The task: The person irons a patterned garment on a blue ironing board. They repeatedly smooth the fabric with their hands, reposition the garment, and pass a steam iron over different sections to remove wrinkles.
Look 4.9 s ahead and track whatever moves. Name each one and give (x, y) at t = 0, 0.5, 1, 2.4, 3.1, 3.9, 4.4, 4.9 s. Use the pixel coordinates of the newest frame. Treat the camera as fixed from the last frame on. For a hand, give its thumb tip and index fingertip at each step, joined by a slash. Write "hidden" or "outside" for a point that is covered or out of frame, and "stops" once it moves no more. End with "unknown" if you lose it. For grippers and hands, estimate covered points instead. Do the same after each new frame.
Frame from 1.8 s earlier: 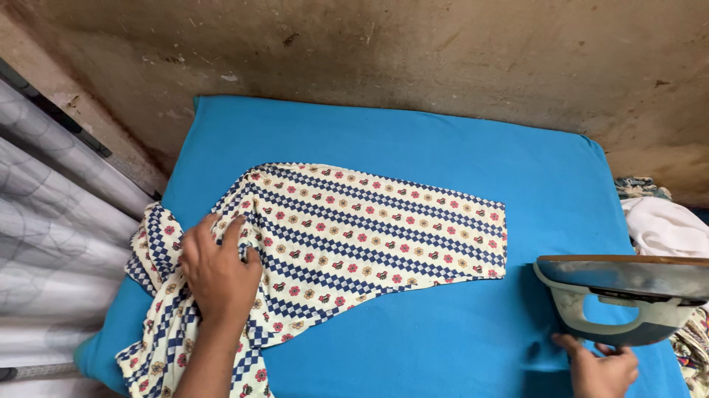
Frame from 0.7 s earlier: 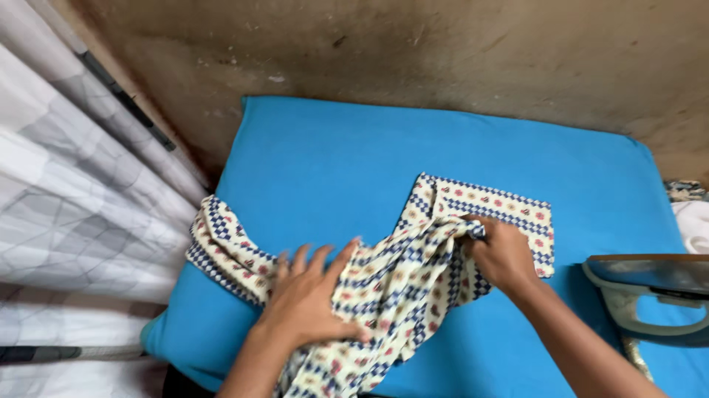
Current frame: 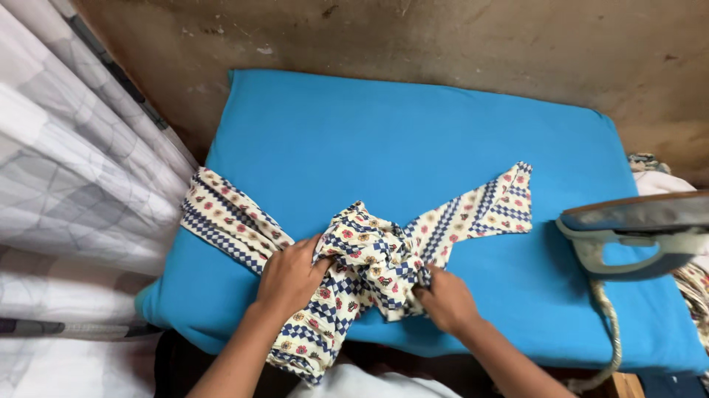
cream and navy patterned pants: (360, 260) outside (474, 295) (366, 184) (374, 201) (379, 188) (392, 181) (390, 184)
left hand: (328, 256)/(323, 244) outside (421, 256)/(416, 255) (336, 210)/(352, 188) (361, 234)/(372, 231) (378, 162)/(366, 126) (389, 121)/(384, 114) (424, 234)/(415, 214)
right hand: (418, 289)/(426, 271) outside (596, 343)/(574, 297) (501, 230)/(498, 243) (498, 220)/(505, 226) (443, 107)/(440, 94) (470, 118)/(482, 114) (503, 250)/(513, 238)

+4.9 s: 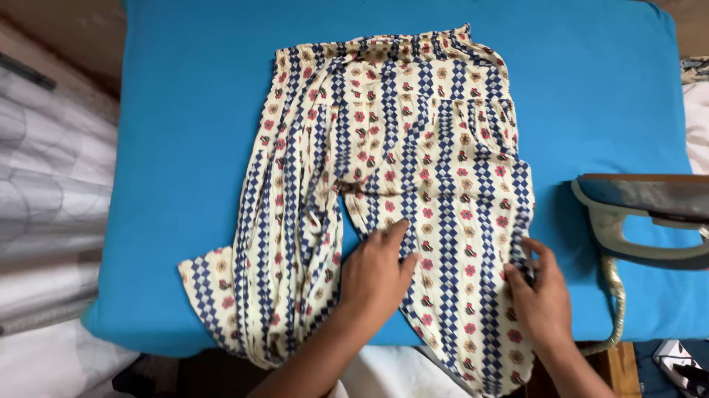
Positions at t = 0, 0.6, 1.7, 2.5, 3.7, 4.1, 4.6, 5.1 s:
cream and navy patterned pants: (371, 177) (389, 179) (381, 163) (367, 178) (359, 167) (362, 168) (369, 179) (343, 186)
white and blue-grey steam iron: (651, 213) (651, 213) (534, 273) (484, 183) (457, 211) (468, 212) (459, 217) (398, 188)
left hand: (413, 260)/(403, 228) (426, 280)/(410, 258) (431, 192)/(444, 180) (379, 71)/(387, 43) (385, 247)/(367, 231) (383, 253)/(382, 245) (386, 257)/(381, 230) (328, 209)/(330, 198)
right hand: (508, 265)/(522, 246) (621, 265)/(685, 261) (531, 236)/(534, 247) (484, 144)/(489, 175) (439, 186)/(466, 189) (448, 186)/(469, 186) (436, 184)/(465, 202) (389, 147)/(402, 170)

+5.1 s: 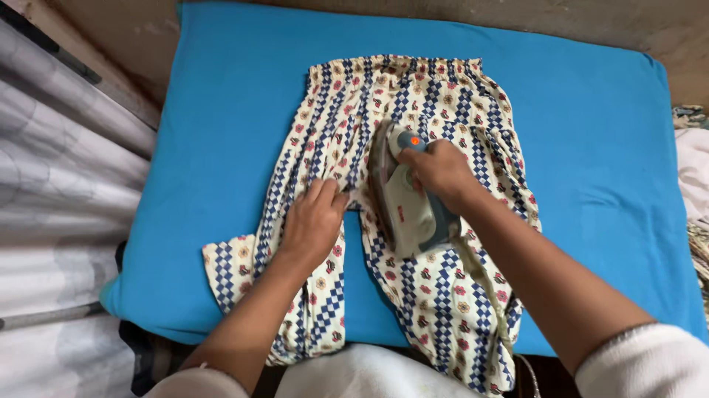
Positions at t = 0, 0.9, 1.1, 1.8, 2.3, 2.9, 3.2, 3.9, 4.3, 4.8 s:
cream and navy patterned pants: (357, 186) (342, 181) (338, 180) (373, 184) (421, 149) (407, 189) (383, 188) (374, 197) (372, 189) (356, 193)
white and blue-grey steam iron: (408, 193) (393, 163) (392, 175) (455, 255) (556, 243) (525, 209) (453, 202) (420, 187) (424, 188) (397, 177)
left hand: (341, 205)/(344, 196) (320, 206)/(323, 198) (320, 205)/(321, 197) (334, 206)/(327, 184) (415, 194)/(426, 157) (397, 258)/(390, 238) (405, 273)/(401, 270) (332, 127)/(312, 125) (318, 84)/(312, 71) (315, 88)/(296, 67)
right hand: (403, 156)/(413, 178) (398, 121)/(401, 146) (390, 140)/(399, 166) (458, 233)/(473, 250) (568, 212)/(572, 232) (536, 178)/(538, 201) (441, 160)/(458, 189) (415, 147)/(432, 175) (417, 151)/(427, 177) (389, 150)/(405, 165)

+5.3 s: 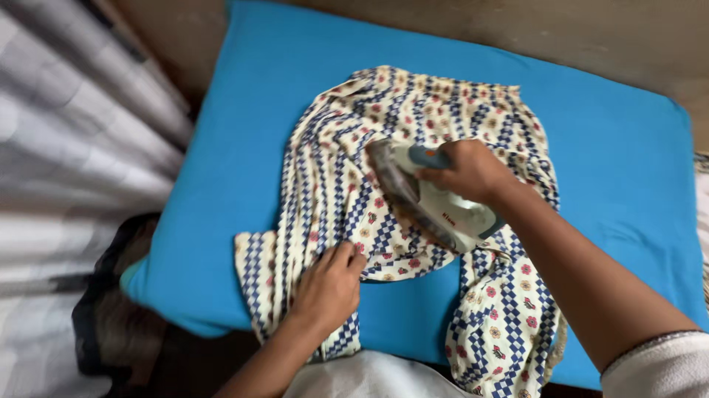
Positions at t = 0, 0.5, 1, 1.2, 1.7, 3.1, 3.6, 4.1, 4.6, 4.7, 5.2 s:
cream and navy patterned pants: (382, 216) (384, 226) (391, 247) (385, 249) (408, 172) (371, 226) (368, 236) (406, 239) (400, 215) (398, 211) (396, 217)
white and blue-grey steam iron: (432, 199) (430, 183) (390, 199) (396, 191) (412, 244) (411, 220) (392, 199) (361, 175) (347, 160) (344, 156) (335, 181)
left hand: (356, 274)/(361, 258) (329, 332)/(342, 314) (300, 338)/(304, 323) (295, 351)/(308, 329) (308, 206)/(271, 198) (311, 95)/(320, 89) (304, 149)/(272, 142) (263, 164)/(258, 155) (259, 168)/(254, 161) (291, 181)/(266, 175) (252, 298)/(245, 292)
right hand: (421, 177)/(435, 170) (413, 166)/(432, 158) (381, 191)/(376, 166) (386, 185)/(385, 156) (393, 244)/(400, 222) (398, 210)/(430, 207) (369, 185)/(406, 193) (342, 145)/(363, 148) (321, 127)/(340, 122) (320, 129)/(349, 128) (304, 153)/(333, 140)

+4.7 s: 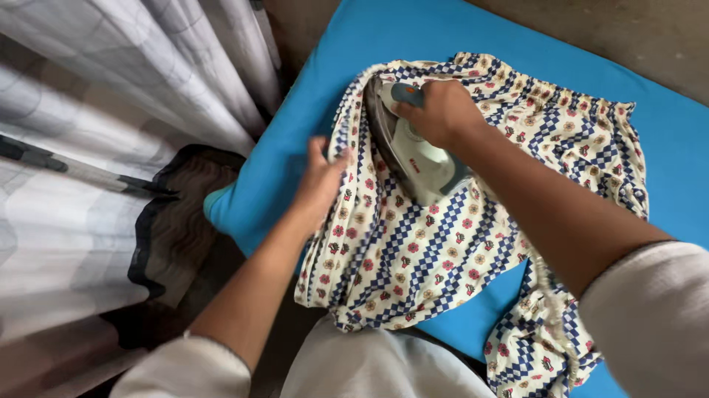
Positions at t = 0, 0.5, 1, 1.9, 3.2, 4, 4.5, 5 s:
cream and navy patterned pants: (454, 210) (456, 211) (467, 164) (466, 198) (437, 198) (453, 172) (455, 195) (455, 195)
white and blue-grey steam iron: (412, 142) (397, 164) (398, 210) (391, 223) (344, 140) (357, 167) (371, 118) (388, 196)
left hand: (354, 155)/(328, 146) (293, 258)/(284, 253) (278, 239)/(269, 241) (322, 114)/(325, 116) (290, 156)/(284, 153) (284, 161)/(279, 144) (307, 179)/(302, 149) (299, 182)/(294, 150)
right hand: (396, 109)/(423, 115) (375, 129)/(404, 124) (376, 189)/(404, 188) (381, 196)/(396, 212) (327, 111)/(340, 128) (341, 141)/(366, 141) (356, 74)/(376, 94) (381, 177)/(396, 176)

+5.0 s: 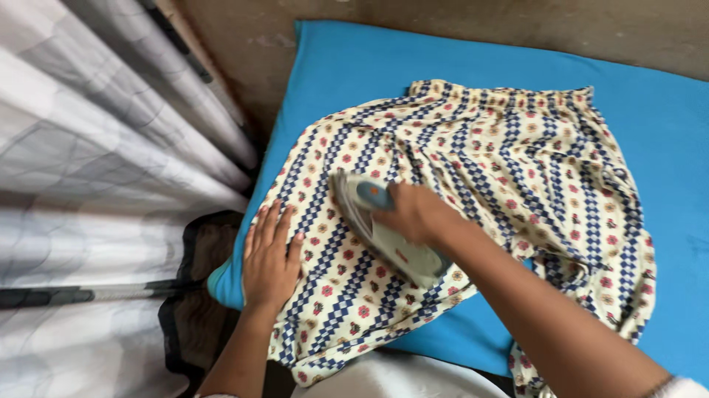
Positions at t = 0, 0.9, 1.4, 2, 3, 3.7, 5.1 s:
cream and navy patterned pants: (460, 205) (460, 205) (460, 205) (460, 205) (398, 224) (410, 210) (429, 197)
white and blue-grey steam iron: (388, 229) (598, 260) outside outside (469, 231) (376, 150) (353, 179)
left hand: (300, 235)/(289, 206) (435, 262)/(413, 224) (478, 273)/(443, 228) (459, 265)/(431, 233) (300, 267)/(277, 257) (289, 259)/(292, 251) (297, 225)/(279, 205)
right hand: (377, 214)/(391, 207) (655, 283)/(652, 260) outside outside (463, 212)/(476, 212) (356, 135)/(375, 132) (344, 141)/(350, 156)

